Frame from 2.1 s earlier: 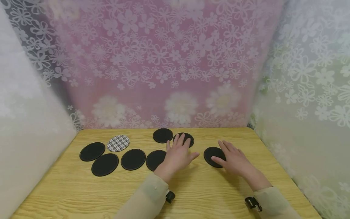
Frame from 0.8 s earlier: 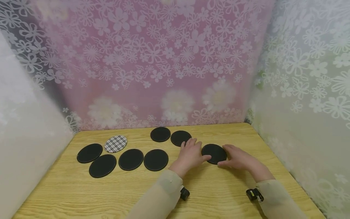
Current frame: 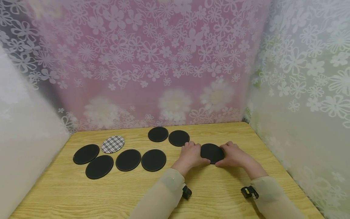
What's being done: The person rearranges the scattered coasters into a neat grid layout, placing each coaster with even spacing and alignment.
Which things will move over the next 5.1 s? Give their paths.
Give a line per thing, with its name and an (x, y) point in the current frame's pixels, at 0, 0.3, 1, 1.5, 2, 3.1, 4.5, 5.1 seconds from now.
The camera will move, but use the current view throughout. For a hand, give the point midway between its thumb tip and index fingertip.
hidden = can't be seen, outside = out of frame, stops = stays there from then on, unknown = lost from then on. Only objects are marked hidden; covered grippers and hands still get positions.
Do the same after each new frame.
black round coaster: (212, 153) (212, 153) (210, 152) (204, 153) (205, 155) stops
left hand: (208, 155) (208, 156) (207, 155) (201, 156) (201, 157) (201, 158) (178, 138) (177, 138)
right hand: (221, 156) (222, 156) (220, 155) (213, 156) (213, 157) (214, 157) (199, 136) (192, 136)

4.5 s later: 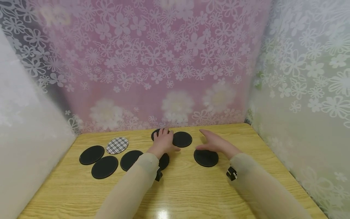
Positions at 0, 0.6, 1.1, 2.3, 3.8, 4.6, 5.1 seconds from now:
black round coaster: (182, 139) (182, 139) (182, 139) (183, 140) (198, 136) (200, 138) (200, 138)
left hand: (181, 139) (180, 139) (180, 142) (181, 143) (194, 138) (196, 141) (197, 141)
right hand: (201, 137) (194, 137) (192, 140) (192, 142) (207, 138) (210, 139) (210, 139)

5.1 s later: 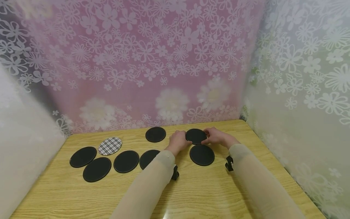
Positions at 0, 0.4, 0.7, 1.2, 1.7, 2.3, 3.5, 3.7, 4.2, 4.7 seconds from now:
black round coaster: (148, 159) (148, 159) (148, 159) (148, 159) (148, 159) (148, 159) (148, 159) (148, 159) (141, 167) (140, 168)
left hand: (193, 139) (193, 139) (193, 139) (191, 136) (174, 139) (158, 149) (151, 160) (150, 160) (150, 162) (150, 164)
right hand: (206, 137) (205, 137) (206, 137) (207, 135) (201, 136) (181, 145) (164, 158) (164, 159) stops

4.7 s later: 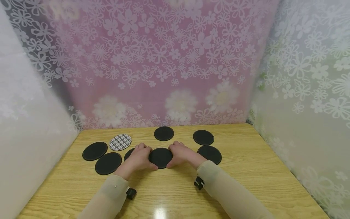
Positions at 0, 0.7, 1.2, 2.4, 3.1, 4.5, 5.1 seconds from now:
black round coaster: (161, 158) (160, 157) (161, 157) (182, 152) (183, 155) stops
left hand: (159, 161) (159, 159) (160, 158) (180, 153) (181, 156) stops
right hand: (172, 159) (172, 159) (172, 157) (192, 153) (194, 155) stops

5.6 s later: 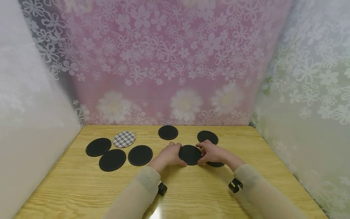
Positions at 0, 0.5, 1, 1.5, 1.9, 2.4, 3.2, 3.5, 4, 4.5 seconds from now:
black round coaster: (168, 132) (168, 132) (168, 132) (168, 132) (168, 132) (168, 132) (170, 133) (170, 133) (173, 131) (180, 129)
left hand: (188, 154) (184, 144) (170, 132) (164, 128) (165, 129) (167, 132) (168, 137) (168, 135) (170, 134) (178, 132)
right hand: (200, 153) (198, 140) (191, 133) (185, 130) (183, 131) (181, 133) (180, 137) (181, 135) (182, 134) (190, 131)

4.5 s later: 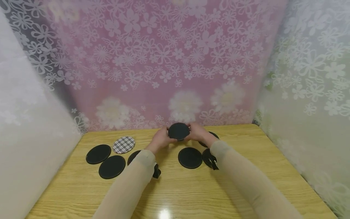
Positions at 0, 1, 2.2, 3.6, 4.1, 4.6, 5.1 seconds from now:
black round coaster: (179, 131) (187, 137) stops
left hand: (177, 135) (184, 139) (184, 141) (175, 139) (160, 148) (147, 156) (139, 159)
right hand: (189, 133) (198, 137) (199, 138) (195, 136) (183, 144) (164, 153) (151, 157)

